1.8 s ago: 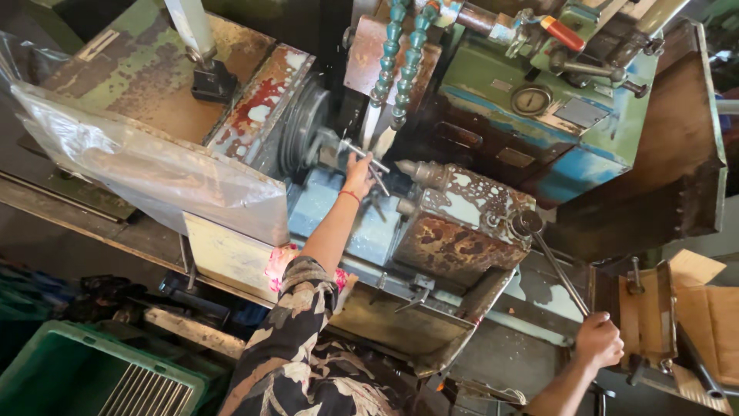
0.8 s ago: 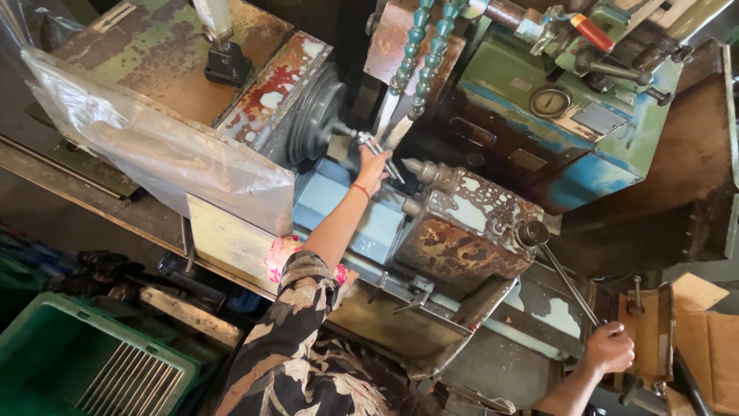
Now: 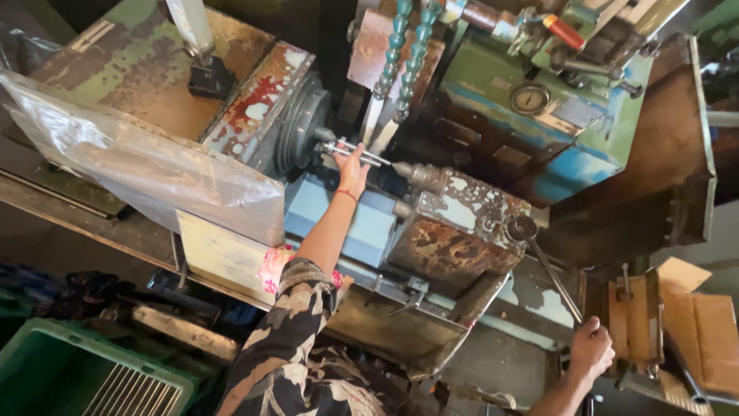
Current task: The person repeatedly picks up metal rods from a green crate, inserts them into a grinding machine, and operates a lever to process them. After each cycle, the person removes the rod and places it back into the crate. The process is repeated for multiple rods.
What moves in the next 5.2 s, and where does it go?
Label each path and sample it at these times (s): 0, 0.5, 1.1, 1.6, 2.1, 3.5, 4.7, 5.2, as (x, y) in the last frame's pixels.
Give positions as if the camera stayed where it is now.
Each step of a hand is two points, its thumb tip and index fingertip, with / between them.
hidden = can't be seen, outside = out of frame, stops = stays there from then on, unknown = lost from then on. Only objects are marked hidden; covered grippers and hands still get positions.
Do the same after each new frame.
steel rod: (356, 156) (354, 155) (353, 156) (349, 151) (232, 269) outside (170, 411) (171, 415)
metal ring clamp with handle: (329, 148) (326, 146) (325, 146) (342, 125) (242, 261) outside outside (264, 404)
metal ring clamp with handle: (343, 143) (338, 143) (340, 142) (332, 148) (321, 156) hidden hidden hidden
left hand: (364, 138)/(343, 132) (361, 138)/(339, 130) (361, 136)/(340, 130) (363, 133)/(356, 147) (259, 260)/(247, 275) (62, 413)/outside (169, 374)/(176, 364) (164, 373)/(167, 374)
right hand: (597, 312)/(590, 326) (574, 321)/(586, 324) (577, 314)/(588, 320) (456, 383)/(451, 391) (462, 390)/(457, 392) outside outside (281, 411)/(287, 402)

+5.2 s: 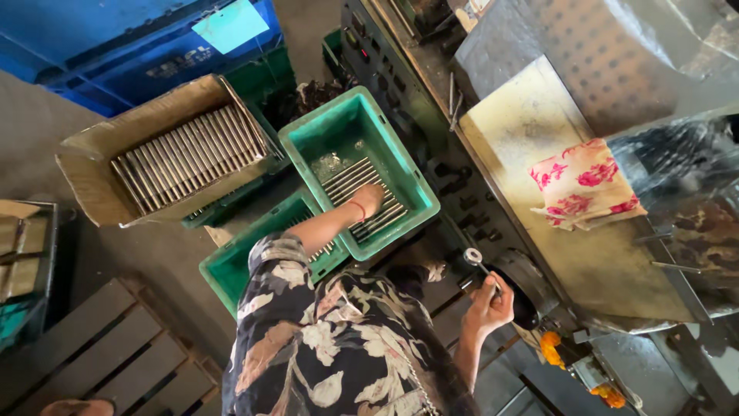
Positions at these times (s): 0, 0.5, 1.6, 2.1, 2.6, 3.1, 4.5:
metal ring clamp with handle: (479, 263) (488, 269) (482, 273) (475, 280) (464, 282) (462, 295) (456, 281)
left hand: (384, 193)/(381, 196) (367, 185)/(366, 185) (357, 175)/(355, 178) (354, 172)/(352, 170) (355, 152)/(355, 156) (373, 172)/(375, 159) (393, 193)/(394, 184)
right hand: (490, 277)/(491, 274) (499, 284)/(501, 281) (492, 288)/(495, 283) (483, 295)/(487, 290) (471, 297)/(475, 292) (469, 310)/(474, 306) (462, 297)/(468, 291)

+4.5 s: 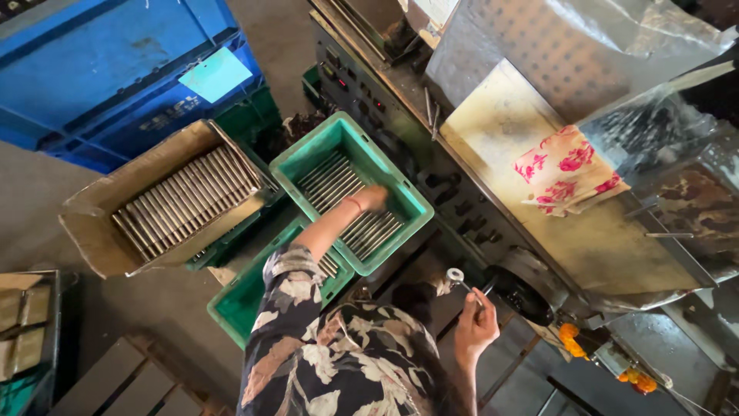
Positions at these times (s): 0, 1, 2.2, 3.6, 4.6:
steel rod: hidden hidden (335, 249) (417, 282) (465, 305)
metal ring clamp with handle: (462, 282) (449, 280) (412, 262) (457, 260) (513, 292)
left hand: (388, 207)/(387, 199) (355, 191)/(358, 178) (342, 253)/(343, 249) (464, 259)/(458, 256) (512, 277)/(503, 275)
right hand: (471, 296)/(476, 290) (462, 290)/(466, 284) (426, 269)/(427, 260) (468, 264)/(474, 260) (508, 315)/(496, 310)

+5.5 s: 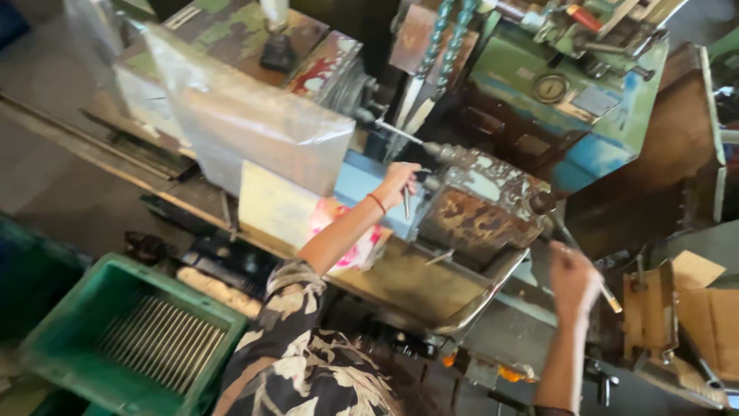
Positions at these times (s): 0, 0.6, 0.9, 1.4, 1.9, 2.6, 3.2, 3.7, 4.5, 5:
long metal lever: (584, 261) (573, 255) (579, 253) (578, 251) (581, 248) (566, 256) stops
steel rod: (401, 133) (401, 133) (392, 150) (387, 140) (389, 140) (335, 211) (202, 297) (148, 350) (155, 328) (214, 335)
steel rod: (406, 199) (394, 163) (394, 164) (397, 142) (400, 138) (399, 133) (399, 133) hidden hidden hidden
metal ring clamp with handle: (416, 171) (392, 137) (392, 135) (380, 126) (381, 123) (375, 120) hidden hidden hidden hidden
metal ring clamp with handle: (380, 121) (380, 121) (381, 128) (364, 130) (366, 130) (337, 207) (217, 291) (172, 334) (178, 321) (242, 277)
left hand: (424, 161)/(418, 167) (406, 128)/(393, 121) (404, 129)/(393, 129) (399, 124)/(379, 119) (396, 115)/(380, 118) (355, 215)/(337, 218) (224, 283)/(218, 298) (176, 322)/(167, 345) (166, 321)/(177, 321) (227, 335)/(225, 327)
right hand: (556, 248)/(558, 246) (616, 284)/(605, 303) (627, 280)/(617, 295) (628, 279)/(617, 294) (599, 294)/(619, 295) (481, 373)/(478, 375) (279, 294)/(273, 299) (208, 311)/(205, 322) (188, 317)/(192, 307) (270, 281)/(277, 273)

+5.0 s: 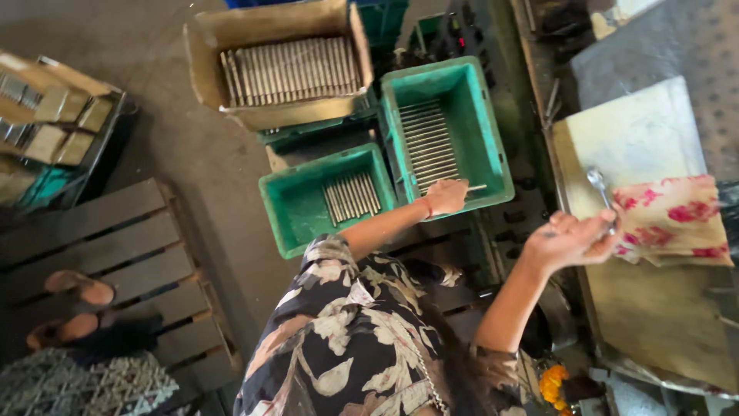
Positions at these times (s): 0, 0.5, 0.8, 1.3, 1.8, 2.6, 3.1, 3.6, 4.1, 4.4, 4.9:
steel rod: (461, 191) (440, 188) stops
steel rod: hidden (327, 199) (326, 199) (326, 197) (448, 200) (480, 213) (428, 184) (447, 246) (443, 249) (488, 241) (508, 249)
metal ring clamp with handle: (600, 187) (556, 228) (529, 243) (484, 218) (465, 203) (488, 216) (426, 179) (492, 227) (493, 243) (497, 251) (515, 262)
left hand: (466, 198)/(465, 191) (360, 180)/(358, 187) (339, 197)/(329, 199) (331, 190)/(330, 193) (445, 204)/(454, 187) (495, 225)/(488, 220) (468, 191)/(457, 186) (500, 220)/(487, 222) (500, 240)/(495, 235) (507, 256)/(500, 242) (526, 269)/(519, 258)
right hand: (607, 210)/(611, 209) (571, 246)/(571, 246) (544, 262)/(548, 263) (494, 233)/(498, 229) (481, 218)/(481, 211) (498, 241)/(490, 240) (641, 329)/(650, 323) (497, 248)/(504, 245) (487, 257)/(503, 259) (499, 264)/(510, 264) (509, 285)/(503, 284)

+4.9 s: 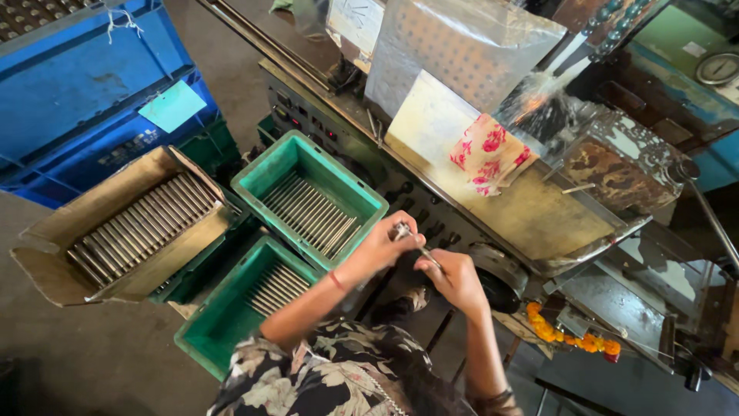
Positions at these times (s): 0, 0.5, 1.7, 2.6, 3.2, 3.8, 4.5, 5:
long metal lever: (716, 226) (716, 226) (716, 216) (706, 235) (705, 237) (704, 239) (696, 243) (709, 253)
steel rod: hidden hidden hidden (542, 91) (554, 96) (541, 104) (536, 90) (546, 74)
steel rod: (395, 236) (382, 262) (515, 143) (533, 117) (557, 101) (544, 104) (542, 93) (557, 89)
metal ring clamp with handle: hidden hidden hidden (525, 78) (545, 74) (530, 83) (519, 78) (537, 53)
metal ring clamp with handle: (415, 243) (419, 246) (535, 112) (532, 95) (552, 78) (535, 82) (526, 79) hidden
left hand: (423, 242)/(414, 238) (421, 236)/(414, 239) (549, 112)/(543, 116) (550, 83)/(542, 79) (569, 81)/(555, 73) (556, 88)/(538, 81) (551, 78)/(524, 69) (558, 55)/(545, 55)
right hand: (423, 263)/(422, 266) (421, 267)/(422, 282) (733, 224)/(738, 235) outside/(734, 285) outside outside/(731, 288) outside/(726, 289) (660, 323)/(644, 316)

